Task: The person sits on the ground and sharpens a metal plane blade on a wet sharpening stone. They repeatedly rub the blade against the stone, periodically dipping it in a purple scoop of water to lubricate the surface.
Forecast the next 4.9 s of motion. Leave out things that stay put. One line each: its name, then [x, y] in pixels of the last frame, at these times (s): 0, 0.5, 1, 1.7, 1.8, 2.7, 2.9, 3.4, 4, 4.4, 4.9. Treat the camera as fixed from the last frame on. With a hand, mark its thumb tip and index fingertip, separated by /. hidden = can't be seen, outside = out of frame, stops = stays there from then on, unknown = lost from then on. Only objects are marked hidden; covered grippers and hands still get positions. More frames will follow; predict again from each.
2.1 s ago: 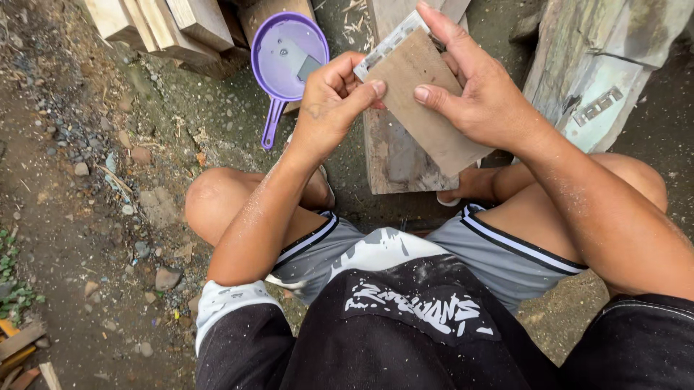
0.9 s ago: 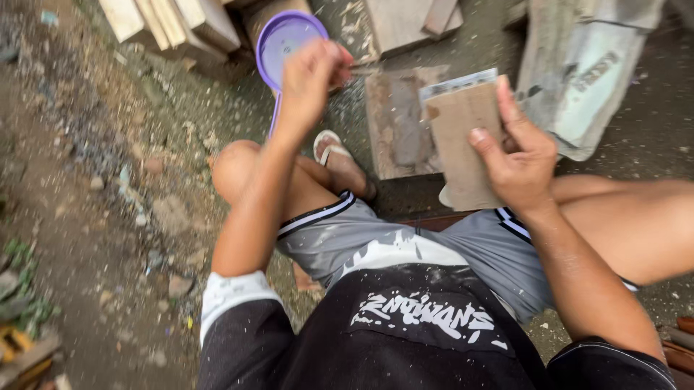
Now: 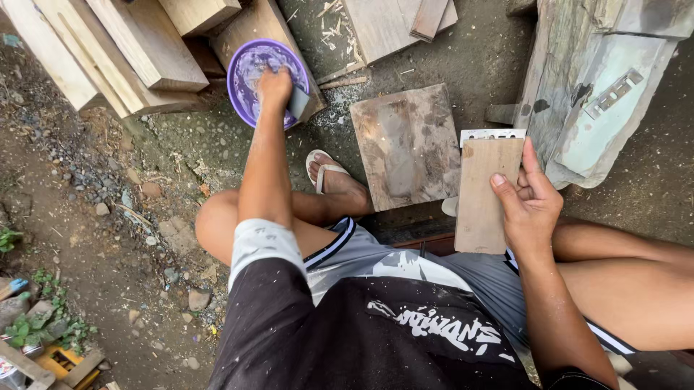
wooden block holder with metal plane blade: [488, 192] [492, 178] [501, 186] [517, 191] [521, 192] [514, 205] [499, 204] [479, 210] [454, 223] [434, 217] [429, 224]
gray rectangular sharpening stone: [298, 103] [298, 103] [293, 104] [314, 99] [325, 100] [408, 158] [408, 157] stops
left hand: [282, 67]/[269, 69] [267, 82]/[269, 83] [280, 68]/[276, 83] [322, 78]/[257, 43] [331, 77]/[270, 36] [412, 145]/[368, 102] [408, 137]/[367, 98] [274, 90]/[276, 99] [268, 68]/[275, 81] [384, 142]/[385, 161] [384, 212]/[393, 184]
right hand: [494, 179]/[526, 141] [500, 167]/[532, 125] [511, 175]/[549, 135] [530, 180]/[573, 136] [533, 182]/[576, 139] [526, 193]/[559, 155] [513, 191]/[540, 153] [489, 191]/[503, 157] [459, 203]/[465, 175] [436, 198]/[438, 171] [430, 205]/[432, 179]

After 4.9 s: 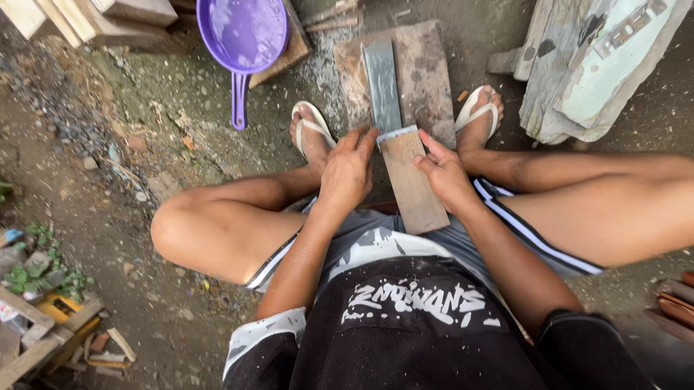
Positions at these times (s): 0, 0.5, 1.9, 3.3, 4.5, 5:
wooden block holder with metal plane blade: [413, 180] [406, 179] [412, 164] [398, 171] [401, 132] [389, 85]
left hand: [363, 163]/[373, 132] [378, 170]/[380, 138] [382, 157]/[385, 124] [367, 172]/[371, 131] [368, 123]/[370, 85] [361, 88]/[355, 48]
right hand: [415, 158]/[419, 132] [409, 156]/[416, 132] [417, 144]/[422, 116] [405, 151]/[412, 120] [407, 116]/[411, 91] [398, 104]/[399, 84]

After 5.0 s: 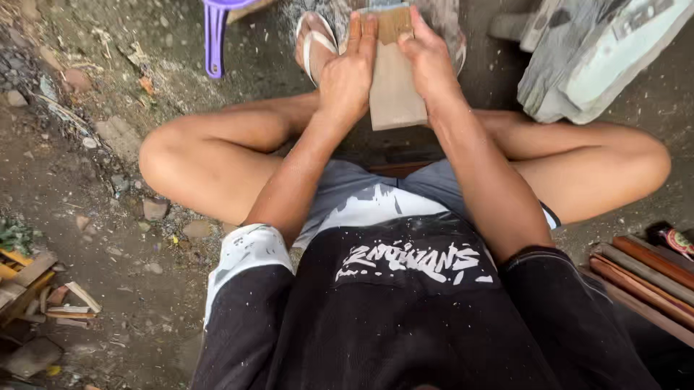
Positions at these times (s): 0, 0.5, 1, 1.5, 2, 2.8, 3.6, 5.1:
wooden block holder with metal plane blade: [395, 67] [402, 122] [404, 148] [387, 119] [394, 83] [396, 109] [404, 116] [402, 127]
left hand: [364, 67]/[363, 21] [369, 111]/[374, 71] [374, 132]/[378, 92] [359, 102]/[369, 60] [367, 100]/[366, 58] [364, 101]/[367, 66] [376, 106]/[375, 62] [368, 131]/[370, 98]
right hand: [402, 89]/[403, 67] [411, 95]/[418, 61] [411, 112]/[423, 84] [402, 76]/[392, 65] [403, 80]/[406, 58] [407, 80]/[405, 55] [406, 72]/[410, 48] [404, 91]/[409, 60]

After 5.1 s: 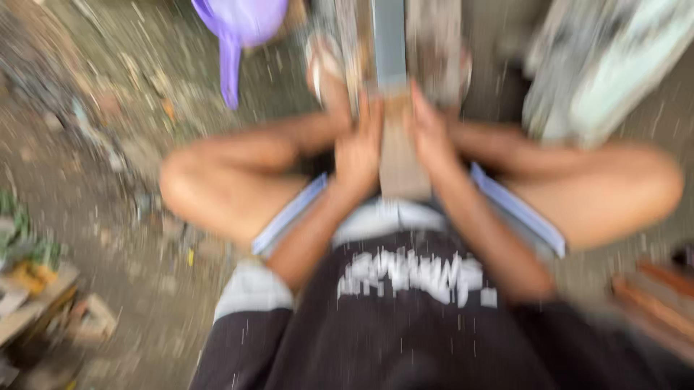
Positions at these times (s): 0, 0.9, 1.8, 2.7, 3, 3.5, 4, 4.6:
wooden block holder with metal plane blade: [400, 144] [406, 165] [400, 115] [404, 171] [399, 146] [388, 187] [398, 101] [400, 198]
left hand: [368, 149]/[369, 119] [379, 136]/[382, 101] [370, 117]/[368, 81] [381, 142]/[380, 103] [377, 138]/[370, 102] [364, 129]/[363, 97] [373, 118]/[368, 79] [379, 163]/[379, 131]
right hand: [400, 111]/[404, 82] [425, 101]/[443, 91] [410, 110]/[413, 85] [408, 125]/[416, 97] [406, 134]/[407, 104] [393, 157]/[398, 129] [402, 161]/[406, 133] [410, 121]/[416, 94]

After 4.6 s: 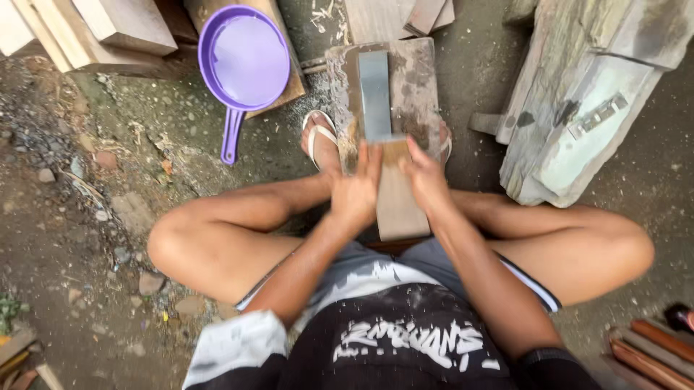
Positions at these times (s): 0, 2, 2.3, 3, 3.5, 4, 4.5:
wooden block holder with metal plane blade: [397, 188] [382, 116] [380, 97] [409, 137] [402, 109] [410, 134] [398, 166]
left hand: [375, 154]/[375, 121] [354, 123]/[354, 82] [355, 108]/[355, 70] [383, 127]/[383, 83] [373, 116]/[375, 69] [382, 128]/[384, 92] [374, 152]/[375, 114]
right hand: [406, 112]/[412, 85] [389, 102]/[392, 75] [394, 84]/[388, 69] [413, 117]/[416, 91] [410, 113]/[416, 86] [415, 114]/[423, 87] [405, 121]/[412, 93]

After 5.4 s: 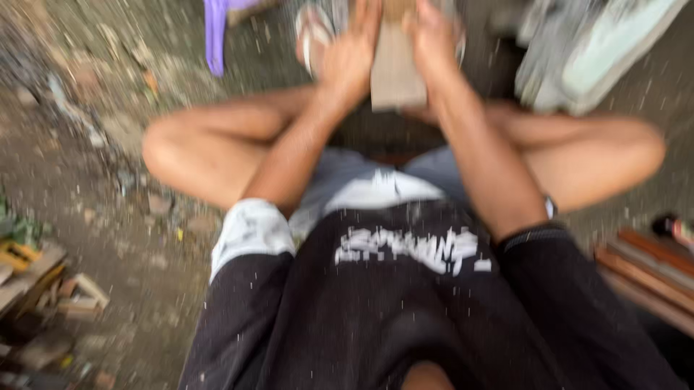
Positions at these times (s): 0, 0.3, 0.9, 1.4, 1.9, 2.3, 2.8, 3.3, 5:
wooden block holder with metal plane blade: [396, 52] [399, 99] [388, 103] [389, 108] [387, 65] [376, 51] [381, 81] [398, 120] [403, 68]
left hand: [367, 70]/[370, 30] [369, 87]/[374, 47] [357, 89]/[361, 50] [360, 94]/[361, 52] [353, 49]/[353, 2] [340, 52]/[348, 5] [346, 74]/[352, 32] [363, 102]/[367, 61] [371, 79]/[375, 40]
right hand: [418, 29]/[409, 40] [423, 41]/[435, 36] [394, 68]/[403, 36] [399, 61]/[397, 37] [396, 76]/[400, 45] [389, 39]/[385, 19] [387, 55]/[395, 23] [403, 82]/[408, 52] [416, 53]/[410, 43]

